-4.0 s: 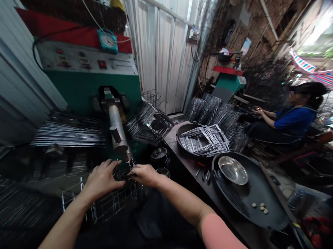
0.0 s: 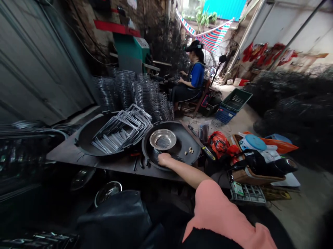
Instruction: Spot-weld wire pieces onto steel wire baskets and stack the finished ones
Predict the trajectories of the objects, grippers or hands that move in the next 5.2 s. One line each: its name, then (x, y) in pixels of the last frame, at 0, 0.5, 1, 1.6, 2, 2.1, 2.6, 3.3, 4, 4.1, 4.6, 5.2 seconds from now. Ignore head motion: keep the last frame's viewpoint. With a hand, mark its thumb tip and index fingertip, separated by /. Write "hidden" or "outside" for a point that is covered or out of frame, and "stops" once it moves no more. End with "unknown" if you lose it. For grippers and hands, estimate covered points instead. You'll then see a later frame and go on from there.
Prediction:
short straight wire rods: (157, 159) (157, 155) outside hidden hidden hidden hidden hidden hidden hidden hidden hidden
right hand: (152, 159)/(153, 159) (153, 155)/(155, 156) outside outside outside outside outside outside outside outside outside outside

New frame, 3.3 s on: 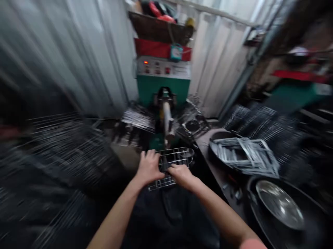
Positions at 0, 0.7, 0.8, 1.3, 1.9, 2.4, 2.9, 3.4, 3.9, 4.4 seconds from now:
steel wire basket: (168, 169) (171, 168) (170, 167) (169, 166) (168, 159) (168, 160) (169, 167) (168, 167) (169, 163) (175, 164)
wire grid welding jig: (170, 167) (172, 166) (172, 165) (170, 164) (169, 157) (169, 157) (170, 165) (170, 165) (170, 160) (177, 161)
left hand: (163, 173)/(161, 157) (163, 167)/(162, 153) (163, 166)/(161, 152) (164, 161)/(163, 150) (164, 154)/(162, 143) (165, 154)/(162, 144) (164, 165)/(162, 151) (166, 150)/(160, 147) (164, 142)/(162, 145) unknown
right hand: (172, 174)/(168, 174) (172, 171)/(171, 171) (171, 169)/(170, 169) (172, 164)/(170, 164) (176, 154)/(174, 154) (177, 154)/(175, 154) (179, 168)/(177, 167) (178, 147)/(178, 147) (175, 141)/(178, 142) (184, 148)/(185, 152)

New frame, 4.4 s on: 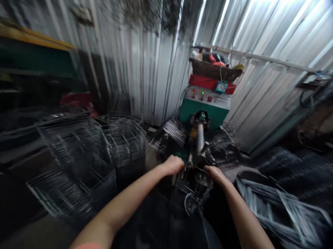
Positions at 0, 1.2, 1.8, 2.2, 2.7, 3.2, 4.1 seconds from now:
steel wire basket: (190, 183) (168, 200) (162, 196) (162, 194) (166, 198) (172, 216) hidden
wire grid welding jig: (193, 181) (187, 175) (180, 176) (178, 168) (188, 170) (205, 197) (196, 206)
right hand: (203, 170)/(204, 174) (196, 172)/(197, 175) (190, 174)/(191, 177) (195, 167)/(196, 172) (219, 171)/(219, 177) (233, 199)/(237, 206) (212, 206)/(211, 213)

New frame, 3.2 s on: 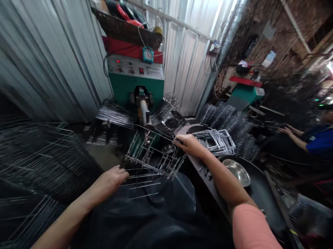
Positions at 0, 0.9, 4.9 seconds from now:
wire grid welding jig: (155, 151) (156, 160) (152, 201)
right hand: (172, 142)/(177, 145) (163, 154)/(166, 160) (170, 160)/(169, 162)

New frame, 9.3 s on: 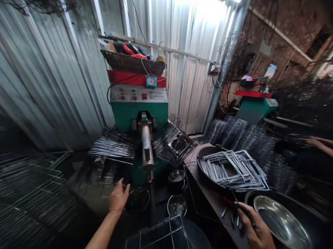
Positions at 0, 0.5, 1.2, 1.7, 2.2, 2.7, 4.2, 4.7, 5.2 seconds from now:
rectangular wire frame with crossbars: (211, 197) (218, 214) outside outside outside outside outside outside outside
bent U-shaped wire pieces: (109, 181) (72, 173) outside outside outside outside outside hidden hidden
left hand: (128, 183)/(123, 179) (74, 189)/(70, 181) outside outside outside outside outside outside outside
right hand: (239, 212)/(234, 205) (254, 225)/(245, 214) outside outside outside outside outside/(180, 230) (170, 233)/(164, 216) (184, 227)/(174, 223)

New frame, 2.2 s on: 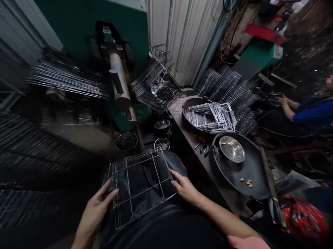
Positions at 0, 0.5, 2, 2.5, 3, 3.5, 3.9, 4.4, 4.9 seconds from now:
rectangular wire frame with crossbars: (143, 187) (141, 188) (142, 185) (125, 173) (128, 170) (128, 172) (144, 184) (143, 184) (141, 186)
left hand: (118, 187)/(112, 178) (119, 185)/(113, 178) (115, 184)/(105, 174) (127, 203)/(141, 189) (109, 209)/(109, 183) (109, 164)/(110, 152) (119, 177)/(114, 169) (115, 181)/(112, 174) (119, 196)/(113, 181)
right hand: (171, 182)/(166, 170) (171, 185)/(165, 170) (173, 179)/(163, 154) (151, 152)/(147, 144) (163, 148)/(155, 147) (170, 135)/(158, 142) (164, 158)/(162, 148) (161, 160)/(159, 151) (160, 165)/(159, 151)

